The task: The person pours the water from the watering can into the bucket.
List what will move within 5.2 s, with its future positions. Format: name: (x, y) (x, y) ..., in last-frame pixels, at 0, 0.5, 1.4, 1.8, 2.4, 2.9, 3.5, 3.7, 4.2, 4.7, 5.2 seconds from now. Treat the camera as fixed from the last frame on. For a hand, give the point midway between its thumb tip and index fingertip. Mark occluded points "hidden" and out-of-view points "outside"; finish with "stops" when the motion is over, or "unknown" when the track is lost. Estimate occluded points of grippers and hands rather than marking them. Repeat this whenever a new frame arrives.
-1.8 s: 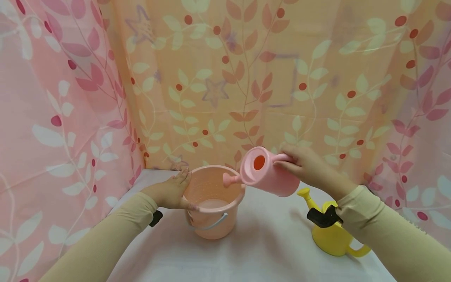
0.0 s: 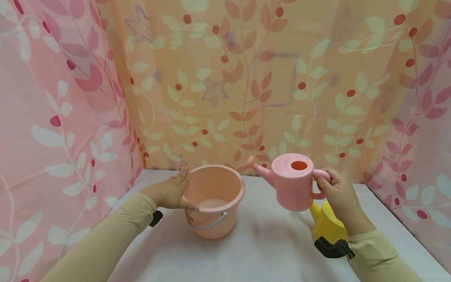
pink watering can: (293, 183) (295, 194) (281, 209) (278, 212) (277, 215) stops
right hand: (314, 177) (316, 193) (297, 208) (297, 211) (294, 218) (294, 224) (297, 218) (301, 213) (333, 210) (369, 217) (368, 229)

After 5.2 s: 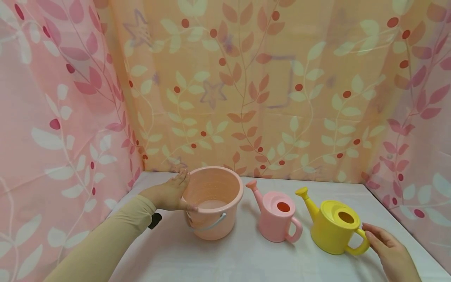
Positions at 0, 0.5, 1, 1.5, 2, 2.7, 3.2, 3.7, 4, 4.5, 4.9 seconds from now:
yellow watering can: (335, 228) (335, 227) (331, 226) (331, 225) (330, 223) (332, 222) (337, 214) (336, 201) (334, 194) (323, 185) (308, 178)
right hand: (365, 228) (359, 234) (352, 239) (351, 237) (352, 232) (353, 226) (359, 218) (362, 207) (359, 199) (348, 186) (333, 178)

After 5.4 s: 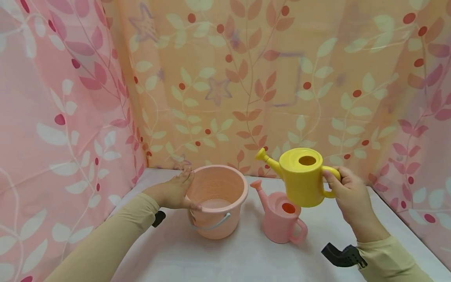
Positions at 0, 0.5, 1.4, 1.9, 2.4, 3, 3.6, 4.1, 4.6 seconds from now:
yellow watering can: (303, 178) (292, 179) (282, 181) (280, 179) (280, 178) (279, 177) (277, 177) stops
right hand: (324, 172) (311, 173) (293, 170) (290, 168) (290, 168) (289, 167) stops

